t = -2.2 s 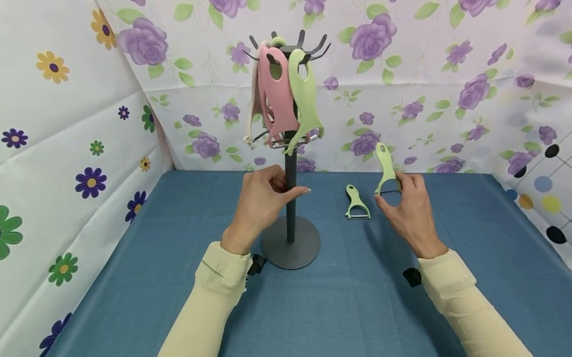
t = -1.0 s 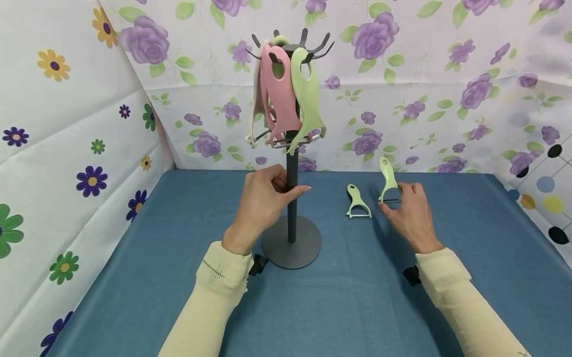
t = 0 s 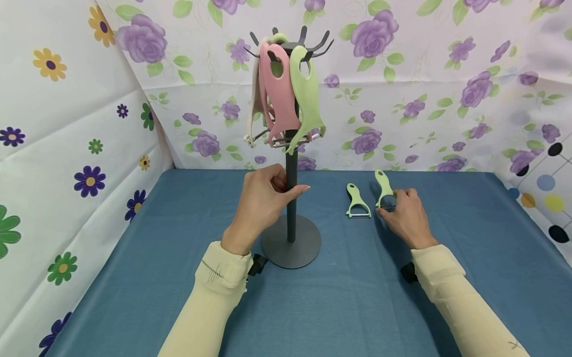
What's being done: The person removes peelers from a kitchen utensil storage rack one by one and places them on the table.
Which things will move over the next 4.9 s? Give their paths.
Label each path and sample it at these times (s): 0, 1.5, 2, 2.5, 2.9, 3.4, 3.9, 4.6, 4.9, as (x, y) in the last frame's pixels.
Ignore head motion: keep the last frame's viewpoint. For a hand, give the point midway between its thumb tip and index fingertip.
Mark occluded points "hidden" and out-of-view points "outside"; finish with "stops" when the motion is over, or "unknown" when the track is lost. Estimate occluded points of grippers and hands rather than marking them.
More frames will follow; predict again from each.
left hand: (295, 189) (296, 189) (296, 190) (298, 177) (295, 172) (294, 176) stops
right hand: (381, 200) (377, 207) (376, 208) (375, 210) (377, 209) (381, 205) (381, 195) (374, 189) (372, 187)

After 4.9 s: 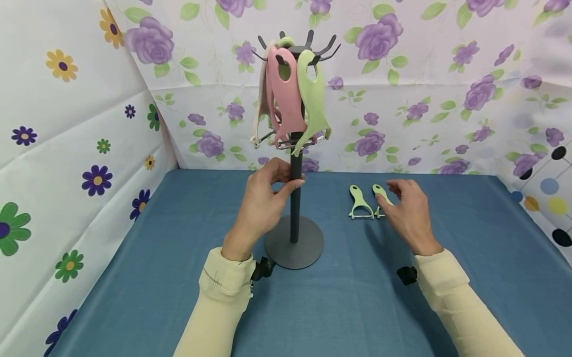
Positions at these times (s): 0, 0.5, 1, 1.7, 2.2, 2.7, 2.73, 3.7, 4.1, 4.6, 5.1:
right hand: (375, 189) (373, 186) (371, 181) (368, 178) (364, 173) (359, 170) (359, 169) (351, 164) (346, 161) (341, 157) (338, 156)

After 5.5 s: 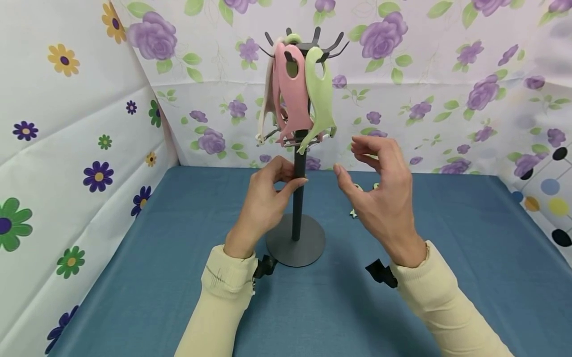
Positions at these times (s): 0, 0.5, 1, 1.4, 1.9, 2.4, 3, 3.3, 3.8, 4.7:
right hand: (339, 154) (334, 152) (331, 149) (327, 147) (322, 145) (316, 141) (311, 136) (311, 135) (313, 136) (321, 136)

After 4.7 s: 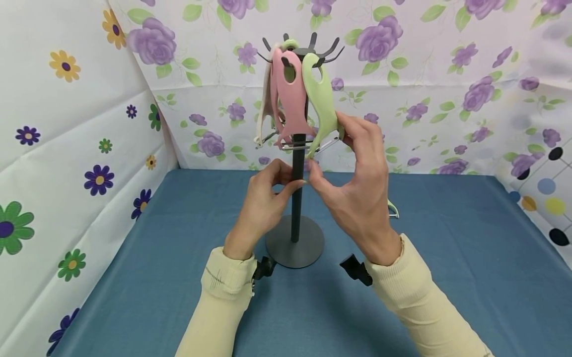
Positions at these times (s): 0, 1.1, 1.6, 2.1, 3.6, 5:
light green peeler: (323, 104) (328, 96) (330, 91) (342, 86) (386, 108) (410, 147)
right hand: (318, 138) (322, 132) (325, 127) (335, 125) (374, 140) (400, 164)

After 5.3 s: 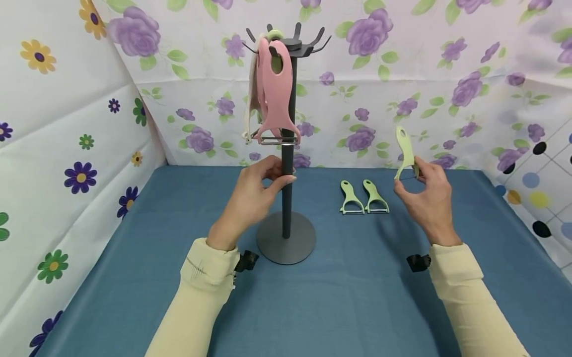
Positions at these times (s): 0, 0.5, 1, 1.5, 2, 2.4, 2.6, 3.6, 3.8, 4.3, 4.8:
light green peeler: (407, 153) (406, 164) (407, 168) (404, 173) (401, 177) (399, 181) (397, 184) (394, 192) stops
right hand: (398, 168) (400, 178) (400, 182) (399, 185) (396, 188) (394, 193) (394, 194) (391, 201) stops

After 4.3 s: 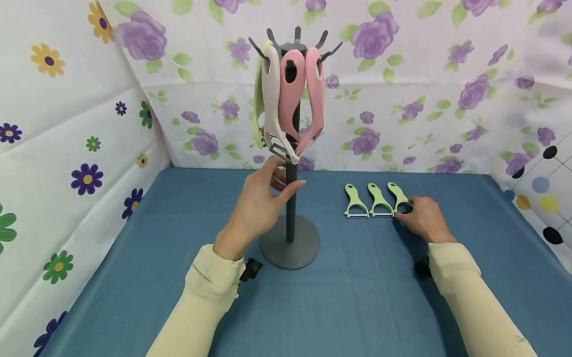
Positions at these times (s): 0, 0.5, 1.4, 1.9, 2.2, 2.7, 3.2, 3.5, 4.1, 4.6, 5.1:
right hand: (395, 207) (397, 207) (399, 207) (399, 206) (400, 204) (400, 206) (398, 206) (398, 204) (395, 185) (386, 181) (373, 173)

